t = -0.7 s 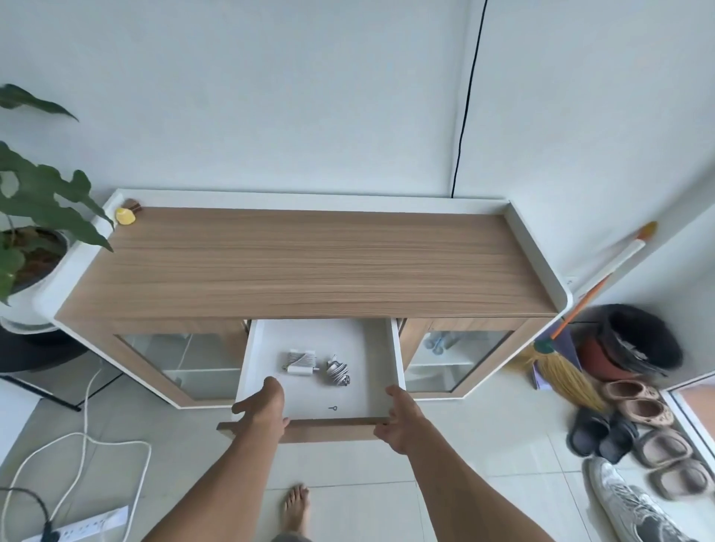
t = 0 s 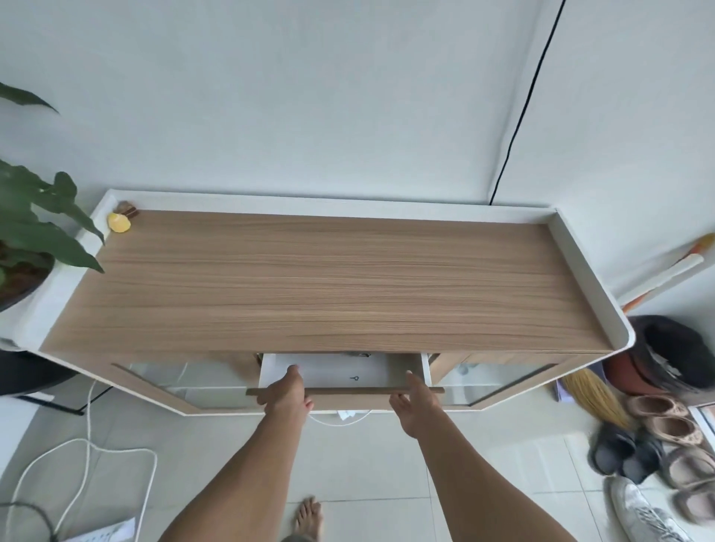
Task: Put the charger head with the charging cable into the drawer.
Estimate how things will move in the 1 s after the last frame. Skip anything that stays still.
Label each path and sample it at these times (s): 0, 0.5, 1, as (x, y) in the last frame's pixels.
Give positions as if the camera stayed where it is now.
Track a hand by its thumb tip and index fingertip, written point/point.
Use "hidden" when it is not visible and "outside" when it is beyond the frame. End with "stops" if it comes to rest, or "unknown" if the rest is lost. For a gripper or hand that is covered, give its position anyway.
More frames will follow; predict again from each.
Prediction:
white drawer with wooden front: (344, 383) (344, 358) (344, 357)
left hand: (294, 366)/(282, 388) (296, 336)/(281, 362) (302, 339)/(312, 355)
right hand: (401, 374)/(399, 387) (386, 344)/(387, 357) (391, 351)/(384, 356)

